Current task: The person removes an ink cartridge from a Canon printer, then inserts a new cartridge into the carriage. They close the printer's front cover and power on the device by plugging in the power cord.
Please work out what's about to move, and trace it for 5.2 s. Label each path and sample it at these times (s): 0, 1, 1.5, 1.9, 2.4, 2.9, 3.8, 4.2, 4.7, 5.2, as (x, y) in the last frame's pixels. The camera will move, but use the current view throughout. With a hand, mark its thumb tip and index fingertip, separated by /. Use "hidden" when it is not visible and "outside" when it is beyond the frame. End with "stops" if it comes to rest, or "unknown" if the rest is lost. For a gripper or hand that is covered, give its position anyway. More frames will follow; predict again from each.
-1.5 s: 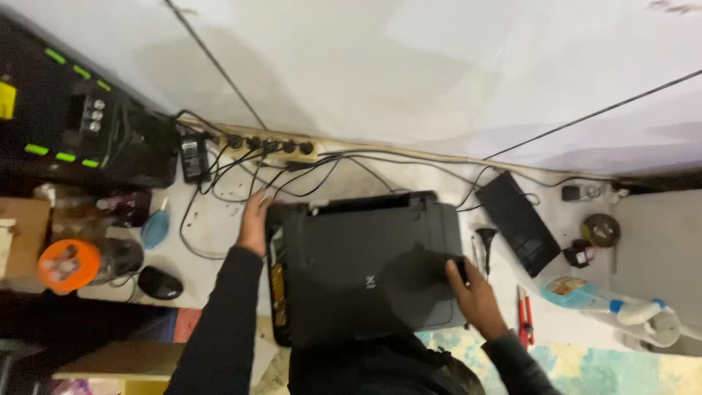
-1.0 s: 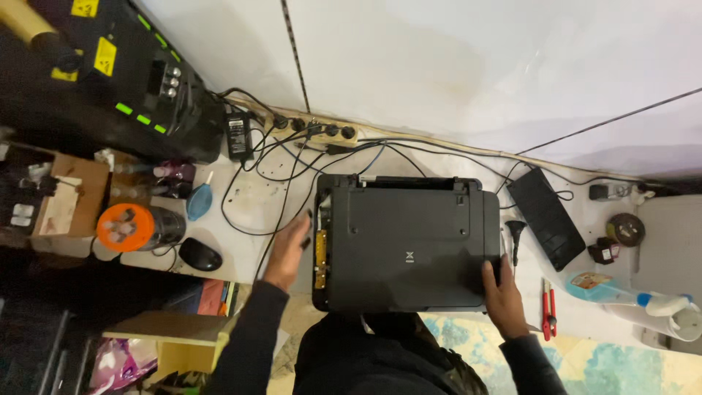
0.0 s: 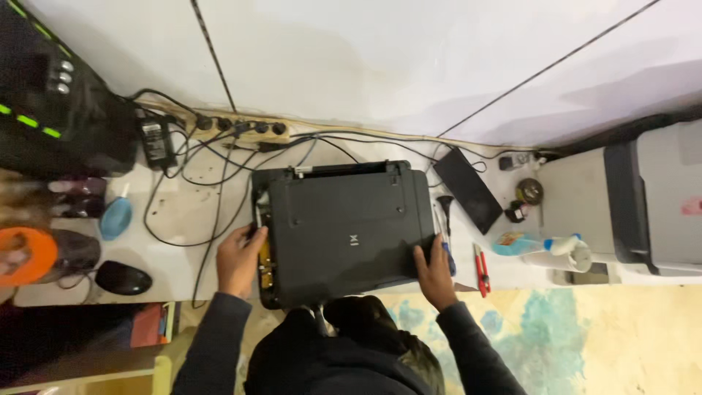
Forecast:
left hand: (263, 234)/(253, 231) (268, 229)/(251, 230) (263, 230)/(254, 229) (261, 230)/(254, 230) (263, 231)/(254, 230) (235, 231)/(241, 232) (256, 254)/(246, 243) (257, 266)/(248, 257) (256, 258)/(251, 256) (256, 232)/(251, 235)

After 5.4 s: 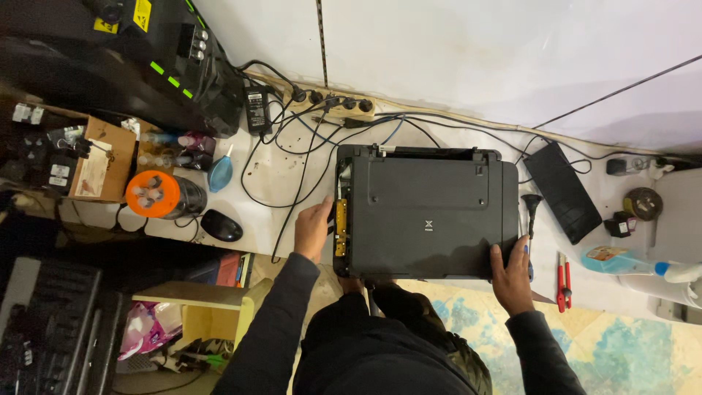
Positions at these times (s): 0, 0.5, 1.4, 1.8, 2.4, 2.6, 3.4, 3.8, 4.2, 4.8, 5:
left hand: (329, 202)/(330, 209) (347, 204)/(338, 209) (344, 204)/(339, 221) (326, 199)/(313, 227) (333, 203)/(323, 224) (335, 203)/(339, 222) (343, 206)/(342, 211) (343, 203)/(341, 213) (344, 204)/(342, 211) (345, 204)/(341, 220) (346, 206)/(343, 209)

